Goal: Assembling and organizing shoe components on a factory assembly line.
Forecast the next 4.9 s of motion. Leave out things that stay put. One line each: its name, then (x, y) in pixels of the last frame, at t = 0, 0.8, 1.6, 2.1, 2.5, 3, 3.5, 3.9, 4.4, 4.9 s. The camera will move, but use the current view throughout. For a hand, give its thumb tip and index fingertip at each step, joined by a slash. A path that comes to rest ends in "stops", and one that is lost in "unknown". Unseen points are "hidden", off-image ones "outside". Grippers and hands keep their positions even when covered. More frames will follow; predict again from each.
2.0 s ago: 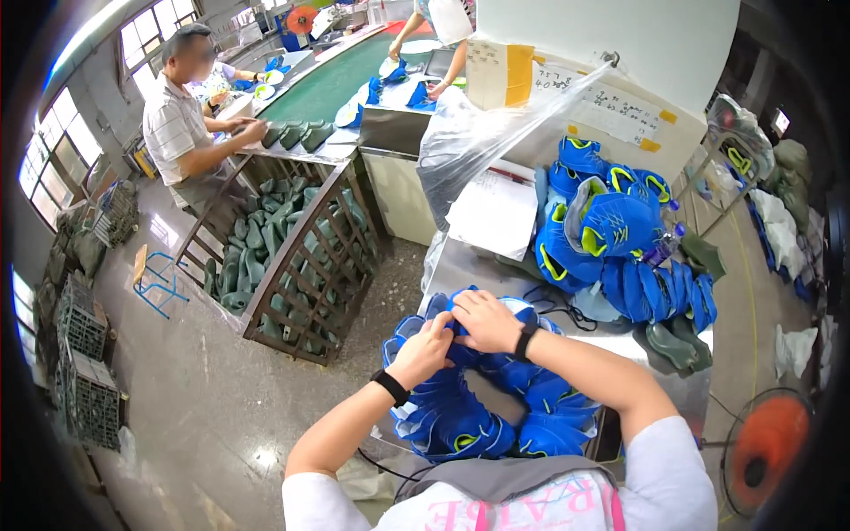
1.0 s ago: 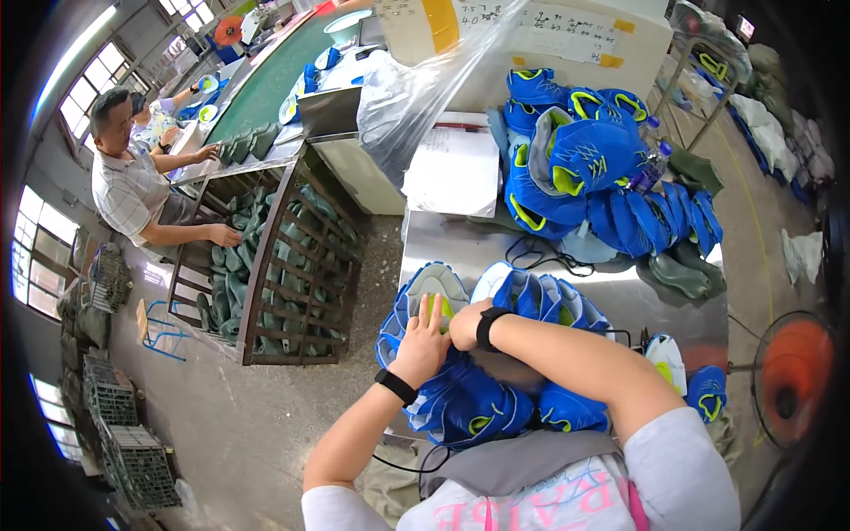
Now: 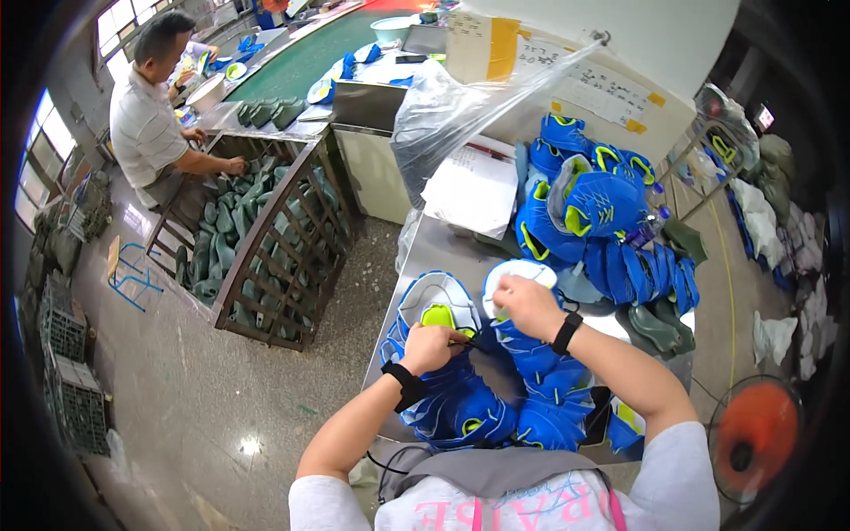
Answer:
stack of blue shoe uppers: (547, 365) (522, 362) (581, 372) (600, 384) (603, 366) (603, 366) (581, 375) (592, 378) (594, 370) (580, 353)
stack of blue shoe uppers: (441, 385) (442, 381) (454, 378) (460, 379) (459, 371) (453, 391) (456, 369) (444, 363) (435, 340) (439, 350)
black cord: (465, 341) (505, 300) (562, 276) (601, 251) (472, 291) (541, 244) (444, 318) hidden hidden hidden
left hand: (462, 350)/(462, 343) (467, 338)/(460, 338) (466, 302)/(460, 303) (480, 278)/(485, 270) (473, 296)/(475, 262) (468, 316)/(465, 305) (409, 353)/(407, 326) (508, 433)/(518, 417) (437, 448)/(450, 444) (503, 393)/(532, 375)
right hand: (504, 310)/(499, 310) (549, 263)/(552, 284) (565, 272)/(568, 275) (602, 253)/(619, 243) (473, 286)/(469, 301) (503, 324)/(475, 352) (531, 477)/(575, 436) (574, 439)/(576, 418) (572, 428)/(565, 417) (569, 433)/(613, 423)

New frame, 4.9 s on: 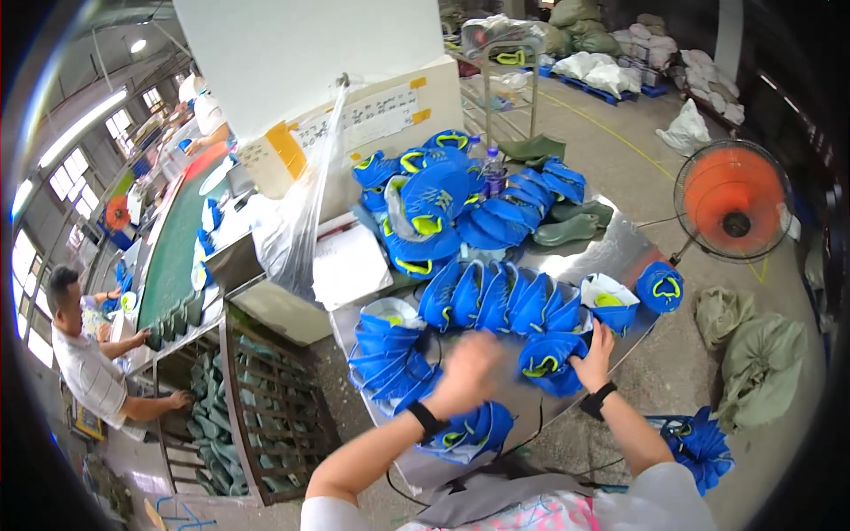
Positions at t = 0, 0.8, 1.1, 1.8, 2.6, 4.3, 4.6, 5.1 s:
stack of blue shoe uppers: (518, 303) (548, 294) (518, 245) (208, 320) (206, 206) (246, 213) stops
stack of blue shoe uppers: (405, 378) (405, 378) (405, 378) (405, 378) hidden (432, 391) (408, 392) (163, 498)
black cord: hidden hidden hidden hidden hidden (430, 321) (378, 338) (157, 515)
left hand: (487, 380)/(491, 351) (509, 296)/(486, 268) (421, 277)/(379, 222) (196, 328)/(194, 321) (198, 227)/(194, 226) (402, 320)/(397, 318) (342, 351)/(359, 358) unknown
right hand: (576, 358)/(598, 319) (581, 349)/(600, 286) (582, 418)/(669, 318) (218, 372)/(194, 309) (231, 219)/(217, 193) (525, 437)/(527, 436) (531, 416)/(522, 416) (200, 501)/(208, 506)

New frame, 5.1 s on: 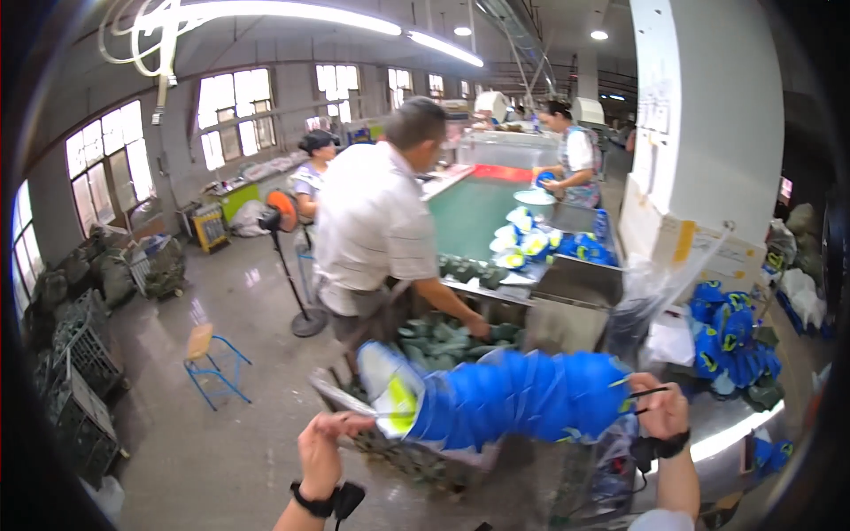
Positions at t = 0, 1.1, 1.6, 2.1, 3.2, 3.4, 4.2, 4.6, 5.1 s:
stack of blue shoe uppers: (502, 396) (182, 359) (210, 302) (226, 269) (322, 158) (345, 182) stops
black cord: (644, 392) (222, 344) (228, 309) hidden (319, 174) (334, 196) (250, 217) (237, 238) (212, 261)
left hand: (318, 427)/(345, 435) (173, 412)/(173, 415) (192, 331)/(196, 331) (215, 288)/(217, 289) (321, 159)/(324, 162) (348, 179)/(350, 181) (266, 223)/(268, 227) (234, 226)/(236, 230) (215, 254)/(215, 256)
right hand: (666, 399)/(648, 412) (213, 318)/(210, 326) (214, 284)/(215, 291) (224, 265)/(227, 268) (314, 174)/(315, 176) (328, 194)/(329, 197) (233, 207)/(237, 208) (234, 247)/(231, 250) (206, 265)/(208, 265)

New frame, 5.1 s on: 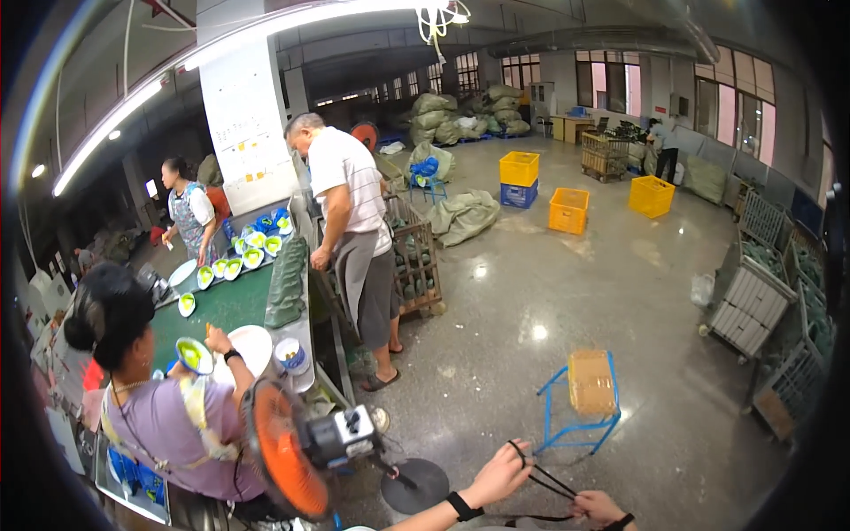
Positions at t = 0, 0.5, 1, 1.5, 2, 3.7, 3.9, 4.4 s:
black cord: (547, 481) (491, 346) (453, 263) (442, 217) (434, 190) (409, 176) (408, 178) hidden
pale green woven sack: (462, 215) (462, 215) (462, 215) (462, 215) (462, 215) (434, 196) (437, 193) (445, 218)
left hand: (530, 473)/(530, 466) (507, 343)/(500, 342) (491, 251)/(483, 247) (467, 210)/(467, 213) (435, 189)/(434, 190) (413, 178)/(412, 178) (410, 179)/(408, 178) (446, 206)/(447, 207)
right hand: (576, 499)/(570, 504) (532, 357)/(530, 358) (482, 241)/(479, 239) (492, 222)/(494, 225) (449, 212)/(448, 216) (452, 194)/(452, 195) (450, 187)/(451, 187) (460, 197)/(463, 197)

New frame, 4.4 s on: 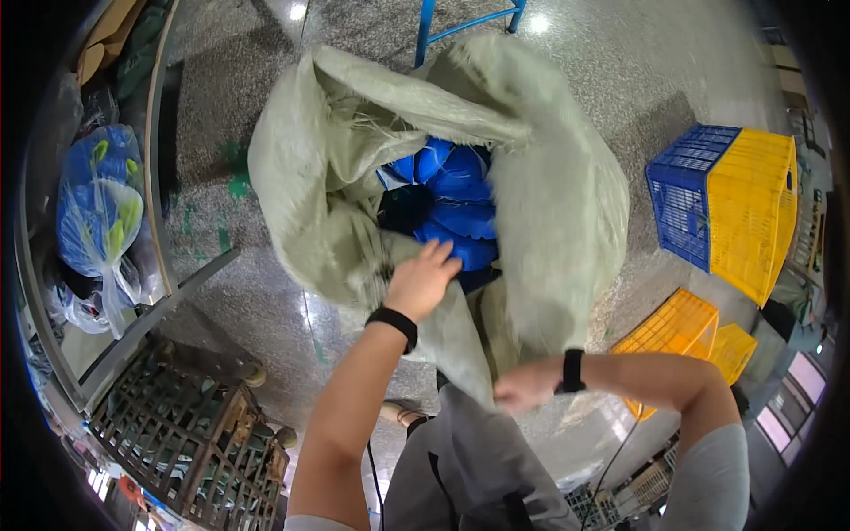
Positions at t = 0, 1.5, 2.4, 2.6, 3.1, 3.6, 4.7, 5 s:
black cord: hidden (95, 418) (96, 395) (92, 432) hidden hidden hidden hidden
pale green woven sack: (445, 212) (185, 508) hidden hidden hidden hidden hidden hidden
left hand: (448, 278)/(456, 267) (77, 425)/(79, 385) (86, 394)/(84, 380) (83, 419)/(85, 417) (68, 366)/(67, 374) unknown

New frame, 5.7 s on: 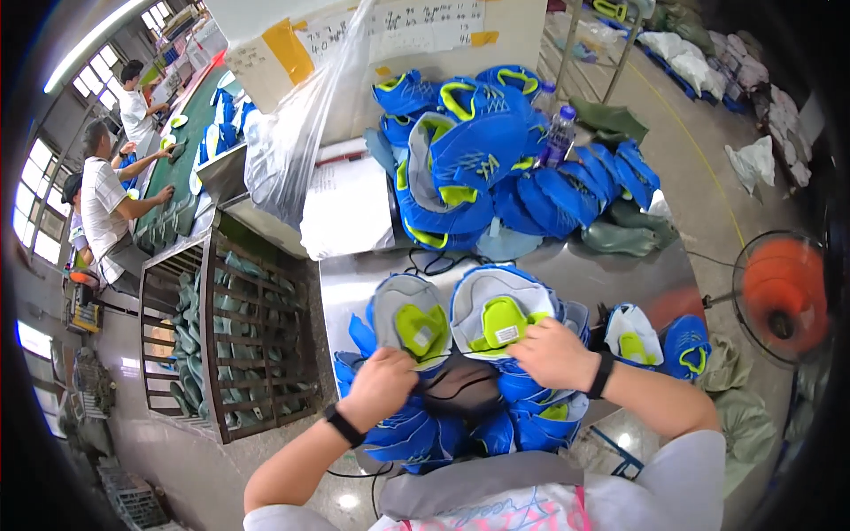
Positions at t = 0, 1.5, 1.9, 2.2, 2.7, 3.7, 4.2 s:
black cord: hidden (414, 357) (447, 350) (453, 305) (409, 249) (448, 362) hidden
ring bundle of blue shoe uppers: (465, 365) (461, 376) (457, 401) (455, 381) (462, 374) (451, 390) (430, 373)
black cord: (462, 385) (448, 404) (466, 443) (462, 367) (478, 304) (409, 418) (380, 459)
left hand: (413, 391)/(412, 387) (424, 358)/(436, 343) (462, 359)/(475, 344) (460, 308)/(464, 310) (418, 257)/(416, 258) (445, 374)/(453, 351) (392, 449)/(384, 437)
right hand: (523, 366)/(515, 355) (481, 350)/(481, 334) (541, 296)/(517, 317) (482, 317)/(482, 309) (540, 267)/(542, 272) (622, 332)/(616, 311) (453, 439)/(454, 409)

